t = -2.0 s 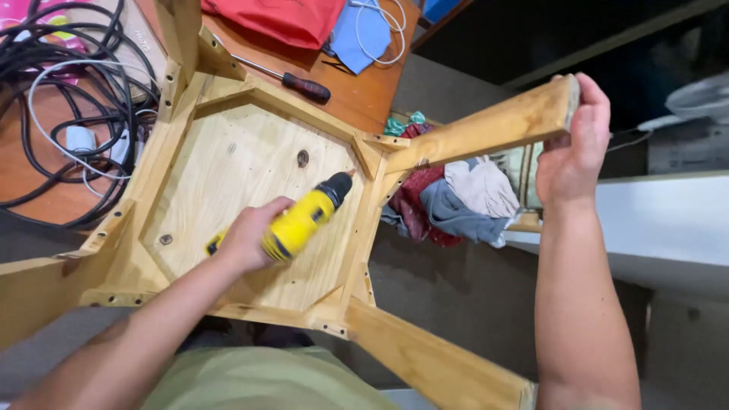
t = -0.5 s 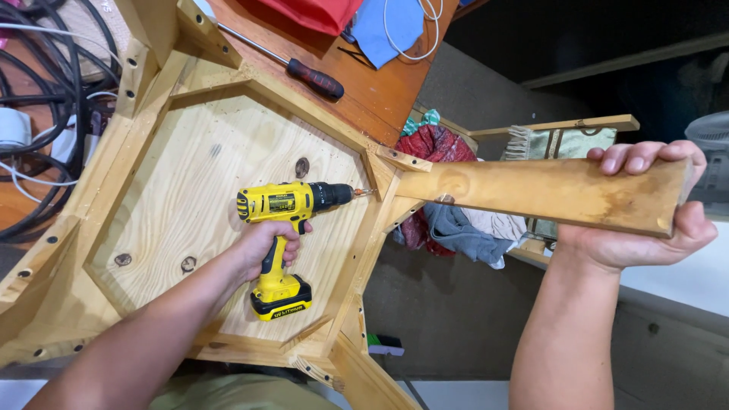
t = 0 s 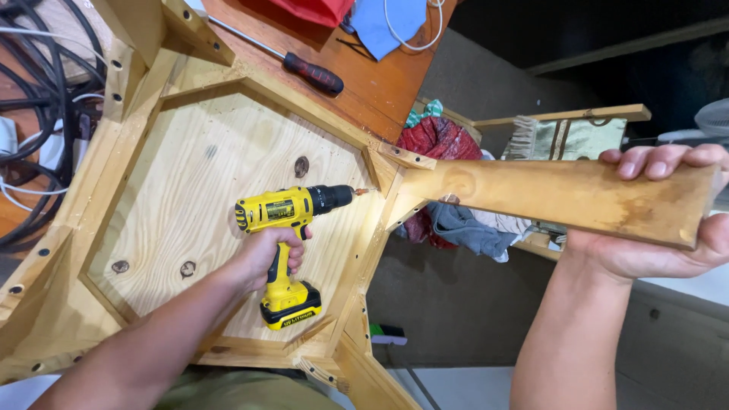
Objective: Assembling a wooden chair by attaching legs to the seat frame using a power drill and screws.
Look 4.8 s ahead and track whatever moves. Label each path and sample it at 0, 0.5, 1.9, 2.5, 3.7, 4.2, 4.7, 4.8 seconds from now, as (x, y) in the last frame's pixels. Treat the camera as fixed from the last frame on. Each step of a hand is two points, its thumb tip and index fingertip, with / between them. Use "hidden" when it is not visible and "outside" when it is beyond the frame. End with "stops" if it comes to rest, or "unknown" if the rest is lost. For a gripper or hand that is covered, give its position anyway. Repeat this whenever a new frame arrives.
yellow cordless drill: (279, 222) (279, 220) (283, 216) (289, 215) (296, 221) (286, 215) (219, 278) (219, 297)
left hand: (299, 245)/(308, 234) (301, 243)/(306, 233) (303, 239)/(310, 231) (308, 237)/(314, 231) (317, 237)/(315, 239) (303, 231)/(310, 229) (236, 308)/(232, 313) (229, 327)/(229, 333)

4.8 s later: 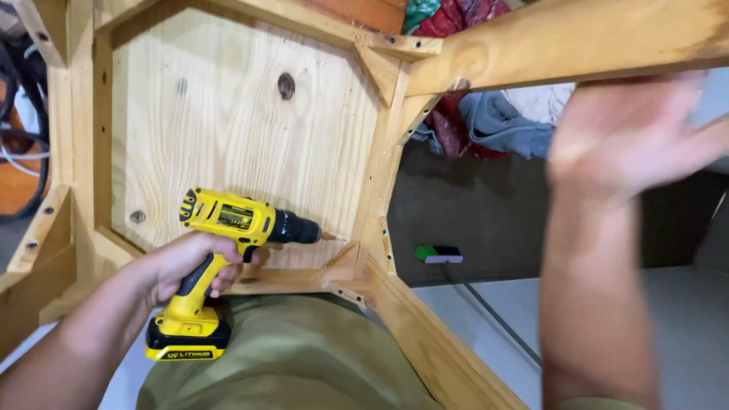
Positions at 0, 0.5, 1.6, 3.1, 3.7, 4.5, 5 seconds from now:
yellow cordless drill: (226, 230) (229, 227) (239, 208) (248, 210) (245, 209) (249, 211) (253, 215)
left hand: (242, 258)/(245, 263) (237, 261)/(250, 263) (243, 234)/(255, 244) (249, 241)/(257, 246) (250, 241)/(257, 246) (254, 243)/(261, 248) (258, 247)/(266, 253)
right hand: (715, 117)/(679, 36) (456, 324)/(416, 317) (462, 334)/(412, 337) (453, 323)/(414, 332) stops

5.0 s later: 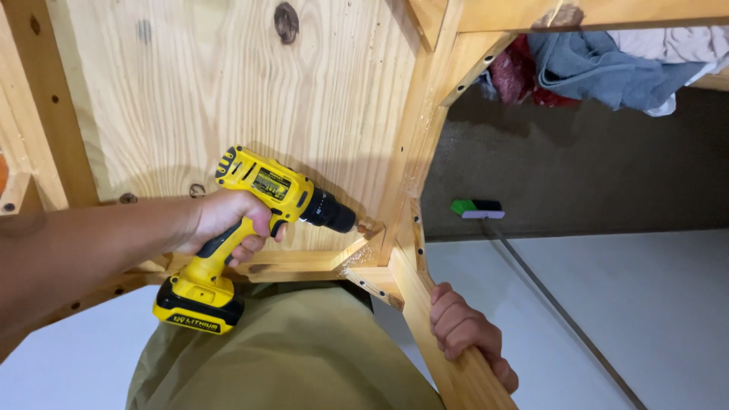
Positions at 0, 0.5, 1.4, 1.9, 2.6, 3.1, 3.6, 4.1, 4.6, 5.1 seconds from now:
yellow cordless drill: (257, 194) (259, 198) (195, 105) (254, 208) (320, 358) (284, 234) (218, 83) (261, 135) (271, 147) (271, 151)
left hand: (264, 232)/(275, 237) (264, 237)/(275, 240) (192, 149)/(225, 167) (269, 277)/(260, 255) (297, 409)/(260, 381) outside outside outside outside outside
right hand: (500, 362)/(449, 357) (497, 362)/(450, 359) (499, 366)/(444, 349) (472, 301)/(475, 279) (275, 373)/(259, 318) (252, 269)/(235, 214) (225, 136)/(216, 134) (256, 173)/(247, 180) (264, 183)/(253, 190) (265, 185)/(254, 193)

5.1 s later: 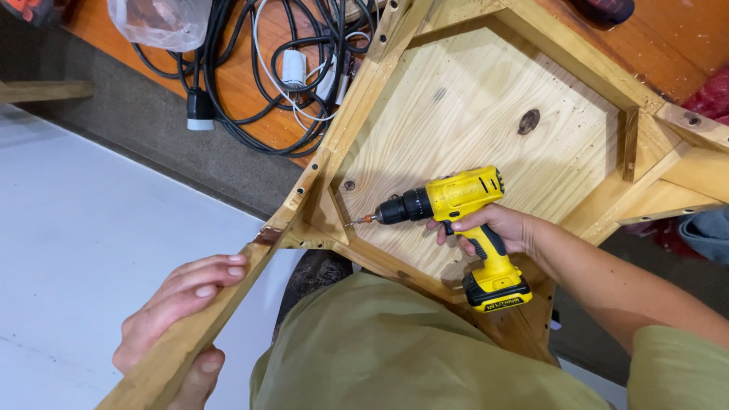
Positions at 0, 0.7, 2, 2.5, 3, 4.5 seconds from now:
yellow cordless drill: (467, 205) (468, 206) (459, 202) (456, 199) (454, 199) (482, 194)
left hand: (213, 357)/(214, 288) (214, 356)/(213, 285) (210, 359)/(227, 286) stops
right hand: (455, 227)/(432, 226) (456, 228)/(431, 227) (445, 231)/(446, 233) (444, 229)/(444, 234) (442, 230)/(443, 234) (471, 222)/(465, 225)

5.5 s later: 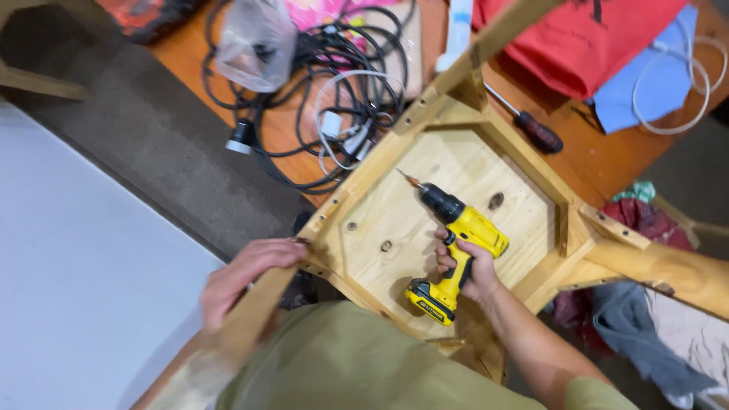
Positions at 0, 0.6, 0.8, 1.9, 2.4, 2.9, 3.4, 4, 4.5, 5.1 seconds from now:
yellow cordless drill: (472, 237) (461, 224) stops
orange and black cordless drill: hidden outside outside outside outside outside outside outside (78, 246) (275, 373)
small bunch of black screws: hidden hidden hidden hidden hidden hidden (231, 91) (137, 225) (221, 370) (383, 317)
left hand: (279, 307)/(296, 262) (188, 295)/(197, 253) (116, 286)/(132, 250) (69, 99)/(89, 79) unknown
right hand: (456, 243)/(442, 235) (434, 262)/(438, 273) (365, 296)/(368, 314) (200, 2)/(223, 24) outside/(210, 22) (262, 54)/(271, 49) (244, 95)/(233, 96) (167, 222)/(144, 233) (250, 379)/(223, 379) (400, 366)/(381, 365)

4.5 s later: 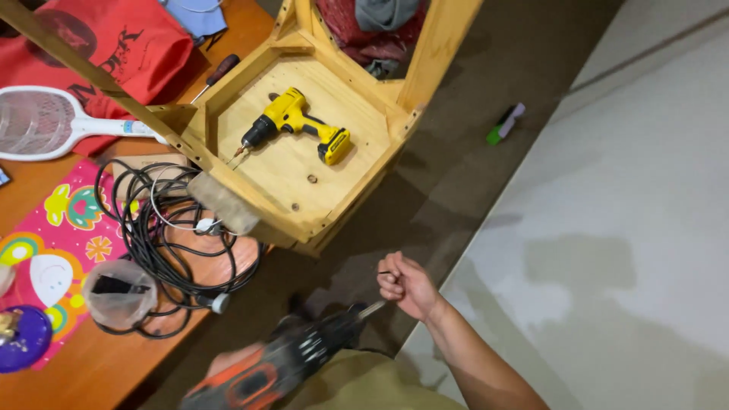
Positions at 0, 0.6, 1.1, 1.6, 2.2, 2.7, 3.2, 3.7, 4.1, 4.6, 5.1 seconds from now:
orange and black cordless drill: (260, 374) (359, 212) (329, 184) (321, 174) (329, 121) (344, 141) (342, 135) (334, 119) (326, 100) stops
small bunch of black screws: (385, 273) (360, 162) (345, 97) (355, 93) stops
single black screw: hidden hidden hidden hidden hidden (308, 99) (326, 67) (332, 57) (322, 52) (310, 61) (312, 59)
left hand: (338, 329)/(339, 318) (370, 191)/(362, 188) (342, 201)/(317, 184) (342, 192)/(333, 181) (357, 136)/(361, 138) (366, 151)/(374, 155) (368, 142)/(370, 142) (364, 131)/(362, 125) (350, 103)/(348, 105) (345, 98)/(343, 97) (345, 97)/(343, 96)
right hand: (396, 252)/(399, 276) (398, 142)/(399, 158) (343, 91)/(347, 104) (372, 65)/(362, 69) (346, 56)/(347, 71) (313, 98)/(315, 107) (328, 67)/(322, 72) (333, 60)/(326, 62) (321, 53)/(318, 55) (308, 62)/(306, 69) (310, 60)/(308, 67)

